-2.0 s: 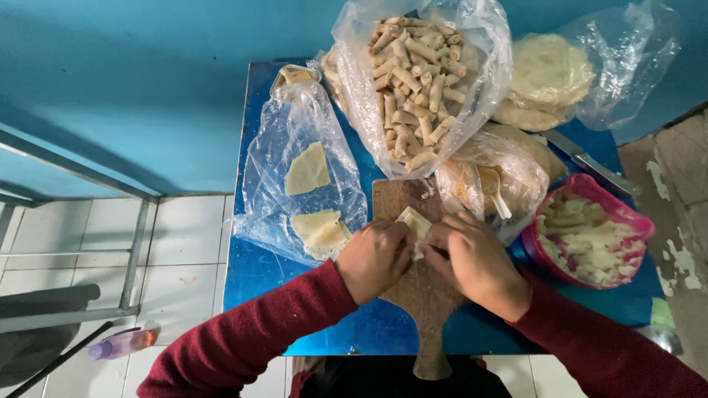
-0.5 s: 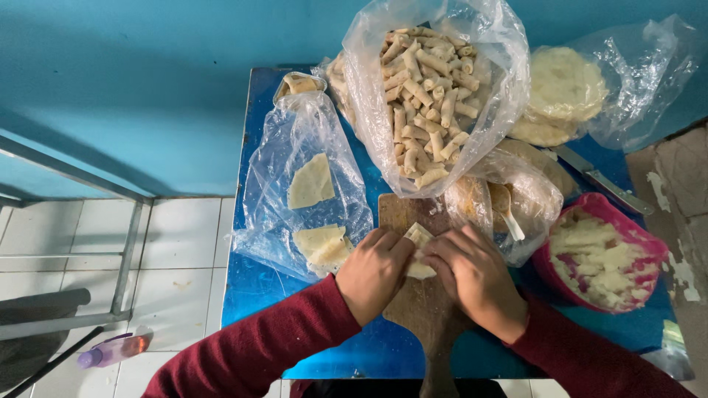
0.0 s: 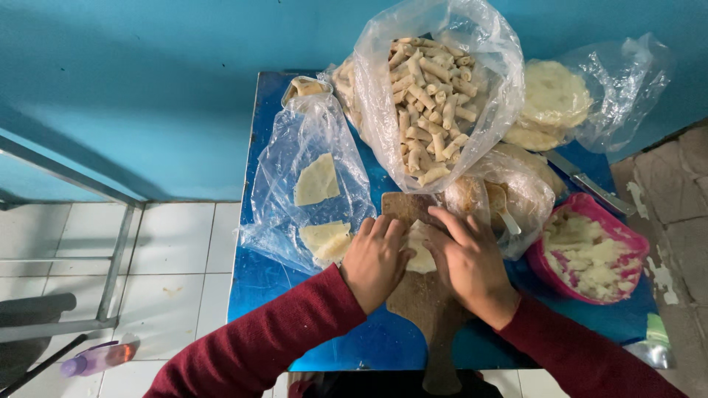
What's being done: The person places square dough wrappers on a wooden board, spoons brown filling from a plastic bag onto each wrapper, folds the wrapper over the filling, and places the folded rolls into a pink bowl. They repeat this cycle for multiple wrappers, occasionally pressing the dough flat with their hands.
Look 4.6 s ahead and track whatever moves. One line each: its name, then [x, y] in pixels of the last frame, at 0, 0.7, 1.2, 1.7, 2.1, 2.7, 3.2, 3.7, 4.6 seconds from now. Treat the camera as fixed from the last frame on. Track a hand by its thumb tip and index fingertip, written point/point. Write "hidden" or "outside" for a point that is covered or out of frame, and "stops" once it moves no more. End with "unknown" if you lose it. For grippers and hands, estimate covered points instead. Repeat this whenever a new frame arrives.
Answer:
white plastic spoon: [504, 213] [504, 213] [512, 197] [515, 193] [495, 230] [506, 226] [504, 214] stops
pale dough wrapper: [421, 258] [421, 258] [421, 258] [421, 258] [421, 258] [421, 258] [434, 248] [433, 248] [429, 244]
left hand: [408, 254]/[405, 232] [413, 245]/[404, 237] [410, 248]/[404, 239] [409, 252]/[401, 241] [405, 253]/[400, 241] [411, 255]/[409, 242] [416, 256]/[415, 240] [419, 262]/[423, 242] [423, 280]/[420, 256]
right hand: [432, 245]/[426, 229] [501, 153]/[513, 99] [511, 205]/[513, 193] [540, 200]/[531, 189] [532, 239]/[520, 230] [544, 237]/[532, 224] [450, 257]/[455, 247] [446, 257]/[450, 250] [444, 262]/[441, 254]

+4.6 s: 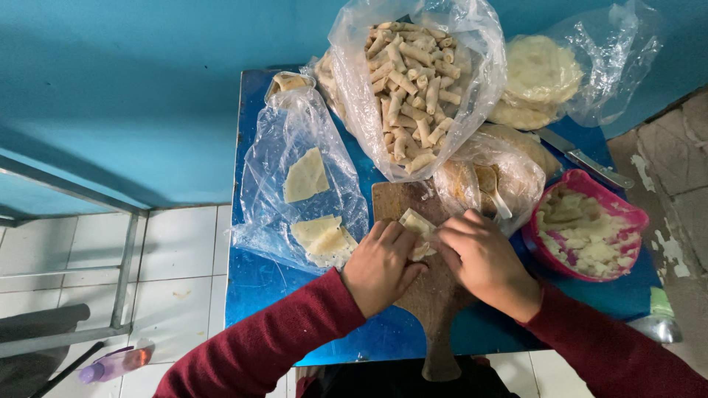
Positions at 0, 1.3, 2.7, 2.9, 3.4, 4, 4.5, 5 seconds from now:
white plastic spoon: [494, 196] [494, 196] [494, 196] [494, 196] [494, 196] [500, 182] [499, 170] [467, 220]
pale dough wrapper: [418, 231] [415, 226] [412, 217] [411, 214] [417, 218] hidden hidden hidden
left hand: [420, 268]/[415, 245] [405, 246]/[408, 234] [401, 229]/[404, 217] [402, 238]/[397, 213] [412, 232]/[420, 203] [411, 125]/[409, 52] [396, 229]/[385, 212] [398, 233]/[385, 218]
right hand: [440, 248]/[436, 240] [438, 242]/[423, 233] [430, 232]/[416, 217] [432, 230]/[417, 211] [428, 223]/[424, 193] [510, 194]/[506, 189] [513, 169]/[507, 163] [499, 225]/[491, 217]

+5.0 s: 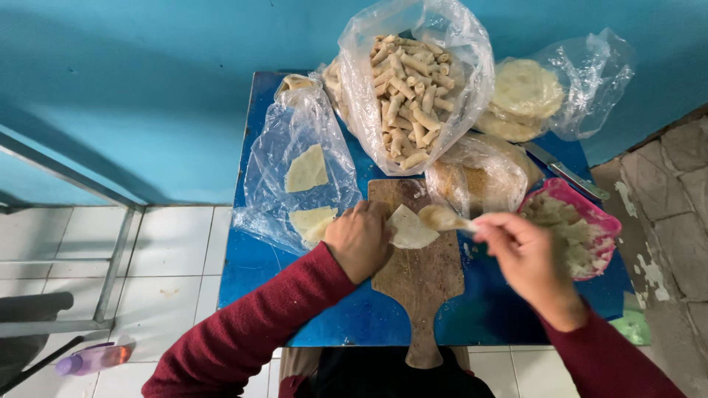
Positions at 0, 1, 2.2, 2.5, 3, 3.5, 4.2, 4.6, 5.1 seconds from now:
white plastic spoon: [456, 222] [484, 195] stops
pale dough wrapper: [410, 229] [414, 228] [409, 225] [409, 220] [408, 217] [408, 216] [406, 215] [404, 209] [394, 199]
left hand: [390, 232]/[379, 218] [403, 227]/[403, 221] [401, 252]/[406, 232] [404, 238]/[403, 231] [396, 231]/[394, 219] [396, 237]/[396, 227] [394, 230]/[392, 223] [394, 224]/[394, 217] [294, 186]/[305, 183]
right hand: [486, 229]/[478, 222] [430, 239]/[437, 231] [425, 251]/[420, 240] [420, 251]/[423, 233] [414, 230]/[418, 222] [416, 227]/[414, 224] [420, 223]/[415, 215] [427, 219]/[413, 209] [407, 208]/[407, 194]

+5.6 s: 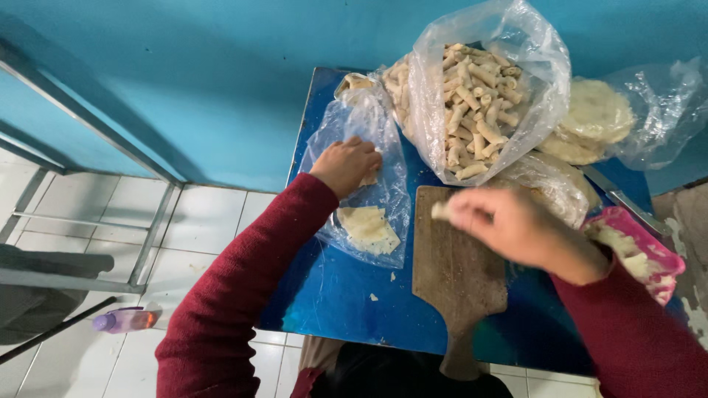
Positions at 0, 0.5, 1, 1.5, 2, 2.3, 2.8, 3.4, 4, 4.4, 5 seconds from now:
pale dough wrapper: [370, 168] [378, 196] [458, 247] [454, 237] [452, 226] [456, 223] [454, 226] [458, 222] stops
pale dough wrapper: [361, 222] [361, 222] [361, 222] [361, 222] [361, 222] [361, 222] [365, 230] [409, 238] [435, 236] [426, 287] [424, 278]
pale dough wrapper: hidden hidden hidden hidden hidden hidden hidden hidden hidden [430, 277] [452, 247]
left hand: [369, 166]/[380, 164] [375, 179]/[373, 175] [443, 236]/[434, 226] [425, 235]/[428, 212] [414, 233]/[434, 206] [423, 234]/[436, 206] [368, 227]/[372, 210] [408, 232]/[400, 222] [434, 241]/[435, 215] [418, 270]/[418, 264] [440, 231]/[435, 218]
right hand: [452, 221]/[445, 212] [452, 218]/[458, 177] [458, 240]/[454, 229] [464, 227]/[468, 219] [448, 245]/[448, 236] [450, 249]/[452, 237] [451, 242]/[454, 237] [438, 260]/[444, 229] [454, 255]/[454, 241] [445, 299]/[450, 291] [473, 249]/[483, 242]

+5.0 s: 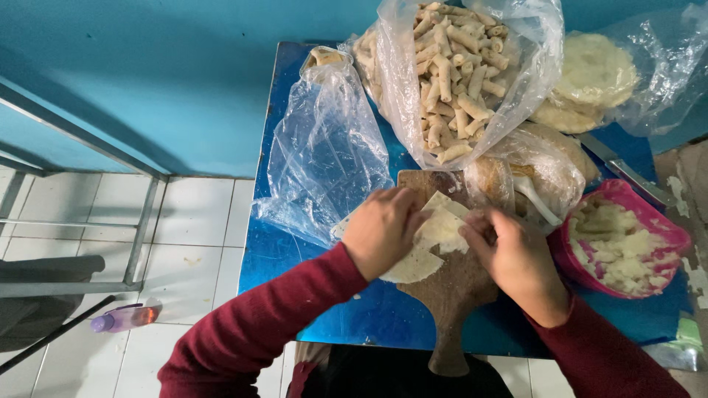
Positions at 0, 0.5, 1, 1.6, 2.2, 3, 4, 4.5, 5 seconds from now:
pale dough wrapper: [412, 266] [411, 265] [446, 237] [469, 241] [469, 241] [469, 241] [469, 241] hidden hidden
pale dough wrapper: [441, 229] [444, 220] [451, 206] [451, 206] [451, 206] [451, 206] [451, 206] hidden hidden
torn dough wrapper: [342, 230] [342, 230] [342, 230] [367, 233] [465, 252] [469, 252] [446, 245] stops
wooden cutting board: [446, 268] [446, 268] [446, 268] [446, 268] [446, 268] [446, 268] [442, 266] [439, 272] [434, 282]
left hand: [426, 215]/[420, 202] [404, 257]/[403, 246] [415, 233]/[417, 221] [358, 212]/[356, 209] [447, 242]/[452, 215] [442, 246]/[458, 214] [460, 340]/[461, 312] [437, 262]/[425, 218] [428, 274]/[422, 227]
right hand: [463, 230]/[473, 222] [430, 263]/[434, 233] [452, 234]/[454, 224] [495, 206]/[504, 193] [589, 257]/[612, 228] [562, 272]/[601, 216] [551, 254]/[580, 221] [486, 249]/[453, 228] [497, 254]/[449, 235]

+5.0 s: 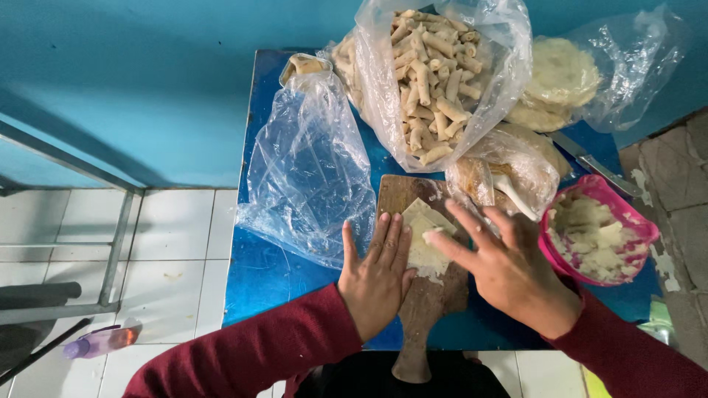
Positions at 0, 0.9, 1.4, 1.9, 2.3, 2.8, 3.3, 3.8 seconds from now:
left hand: [414, 274]/[406, 228] [413, 275]/[400, 229] [412, 279]/[408, 235] [408, 270]/[406, 241] [413, 273]/[412, 236] [415, 261]/[412, 231] [404, 279]/[406, 241] [398, 279]/[404, 243]
right hand: [479, 251]/[433, 235] [455, 232]/[411, 213] [475, 217]/[438, 187] [477, 217]/[440, 187] [455, 227]/[414, 208] [472, 218]/[440, 192] [453, 287]/[433, 259] [470, 242]/[438, 213]

